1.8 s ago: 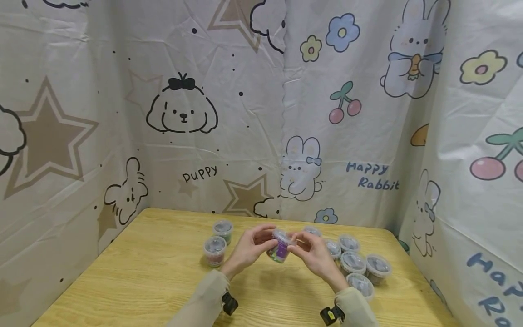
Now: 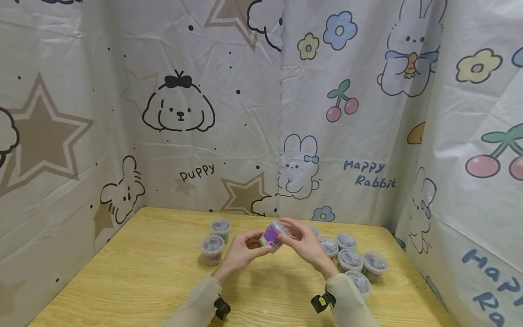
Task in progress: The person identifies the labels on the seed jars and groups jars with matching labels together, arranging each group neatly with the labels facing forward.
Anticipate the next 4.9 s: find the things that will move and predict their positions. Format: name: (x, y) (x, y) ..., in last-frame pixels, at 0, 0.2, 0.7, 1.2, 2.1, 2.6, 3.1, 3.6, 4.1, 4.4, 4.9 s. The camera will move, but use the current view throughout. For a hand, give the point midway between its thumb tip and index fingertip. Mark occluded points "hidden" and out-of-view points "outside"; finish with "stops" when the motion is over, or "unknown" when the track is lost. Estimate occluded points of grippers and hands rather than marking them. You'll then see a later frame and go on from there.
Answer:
seed jar with purple label: (274, 236) (274, 237) (272, 236) (270, 236) (260, 245) (250, 247) (244, 252) (240, 253) stops
left hand: (270, 239) (271, 241) (269, 240) (268, 239) (257, 239) (246, 245) (239, 250) (237, 251) (238, 248) (239, 248) (247, 240)
right hand: (277, 226) (276, 227) (277, 232) (279, 235) (264, 242) (254, 246) (248, 251) (245, 253) (243, 252) (244, 252) (257, 242)

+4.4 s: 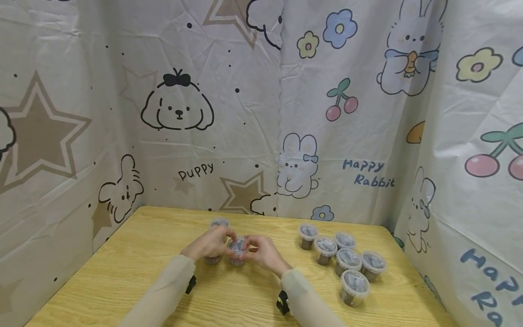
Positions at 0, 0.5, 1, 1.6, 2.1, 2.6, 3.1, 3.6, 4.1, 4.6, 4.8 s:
seed jar with orange label: (354, 287) (354, 287) (354, 287) (354, 287) (354, 287) (354, 287) (354, 288) (342, 285) (318, 273) (310, 265) (307, 262)
left hand: (238, 247) (246, 239) (265, 241) (295, 258) (316, 272) (338, 277) (344, 284) (336, 279) (315, 266) (306, 257) (303, 255)
right hand: (242, 251) (256, 241) (283, 242) (317, 251) (339, 258) (351, 271) (349, 282) (337, 280) (315, 266) (307, 258) (304, 255)

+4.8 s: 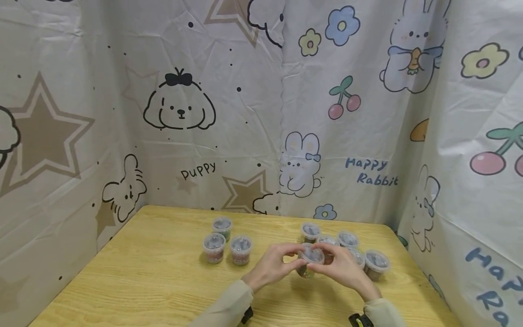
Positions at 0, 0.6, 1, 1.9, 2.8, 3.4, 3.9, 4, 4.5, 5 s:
seed jar with orange label: (309, 261) (297, 254) (289, 250) (283, 241) (281, 233) (279, 232) (278, 230) (277, 230) (274, 230) (271, 226)
left hand: (305, 253) (292, 244) (285, 239) (277, 229) (277, 234) (276, 233) (275, 231) (275, 231) (273, 231) (266, 221)
right hand: (306, 254) (294, 245) (290, 243) (290, 238) (288, 228) (287, 227) (285, 226) (285, 226) (283, 225) (278, 223)

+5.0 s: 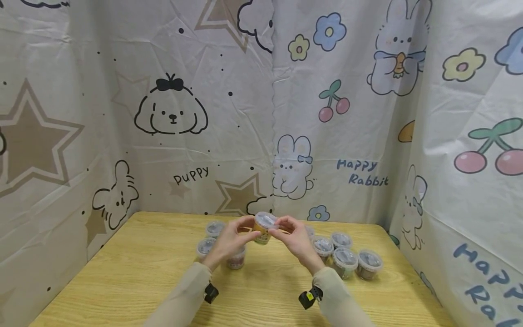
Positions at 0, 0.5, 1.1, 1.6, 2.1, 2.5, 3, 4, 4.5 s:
seed jar with orange label: (264, 228) (250, 235) (226, 255) (209, 263) (200, 275) stops
left hand: (259, 224) (249, 226) (219, 250) (200, 262) (190, 274) (188, 277) (188, 276) (190, 271) (205, 256)
right hand: (271, 226) (257, 231) (233, 250) (215, 265) (206, 274) (205, 276) (205, 275) (208, 267) (231, 257)

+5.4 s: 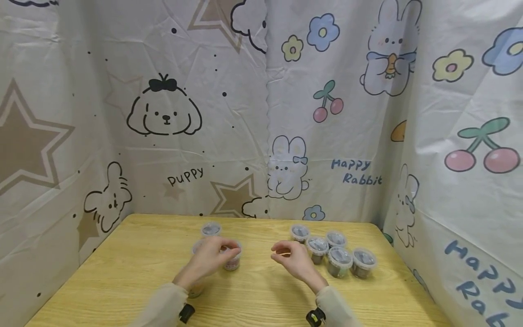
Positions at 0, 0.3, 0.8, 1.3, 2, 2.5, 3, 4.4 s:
seed jar with orange label: (316, 251) (316, 251) (316, 251) (316, 251) (317, 251) (315, 251) (309, 250) (281, 238)
left hand: (241, 247) (254, 246) (277, 250) (298, 250) (309, 250) (309, 250) (302, 246) (277, 238)
right hand: (271, 250) (282, 247) (307, 239) (317, 243) (317, 244) (310, 243) (304, 243) (290, 239)

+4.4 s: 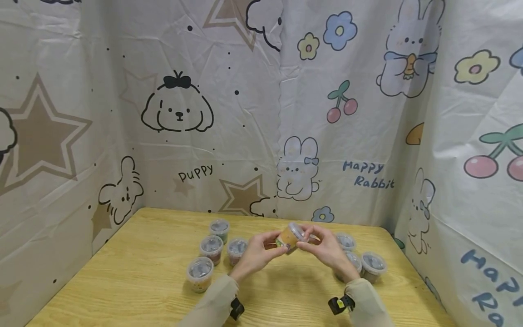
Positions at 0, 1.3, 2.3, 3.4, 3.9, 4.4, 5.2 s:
seed jar with orange label: (290, 238) (279, 238) (279, 237) (282, 236) (281, 234) (278, 239) (261, 250)
left hand: (286, 238) (277, 239) (277, 241) (280, 240) (278, 239) (270, 227) (258, 241)
right hand: (299, 240) (286, 234) (280, 230) (288, 231) (287, 228) (283, 234) (265, 243)

